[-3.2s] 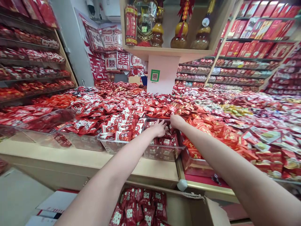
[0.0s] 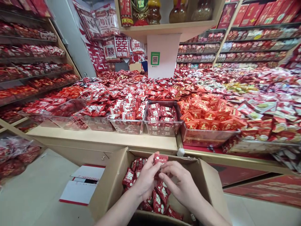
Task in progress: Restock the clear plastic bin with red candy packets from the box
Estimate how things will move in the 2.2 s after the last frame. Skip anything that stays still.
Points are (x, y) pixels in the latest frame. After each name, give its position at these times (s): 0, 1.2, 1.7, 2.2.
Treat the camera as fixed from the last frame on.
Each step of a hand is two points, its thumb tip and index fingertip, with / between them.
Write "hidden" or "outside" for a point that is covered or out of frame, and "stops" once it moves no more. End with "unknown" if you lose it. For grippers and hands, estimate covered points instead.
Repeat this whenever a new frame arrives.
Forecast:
small bunch of red candy packets: (160, 162) (161, 106) (159, 106) (161, 107)
left hand: (162, 162)/(160, 151) (159, 107)/(159, 105) (157, 109)/(159, 107) (159, 108)/(157, 105)
right hand: (163, 175)/(160, 172) (166, 104)/(168, 104) (163, 108)/(162, 105) unknown

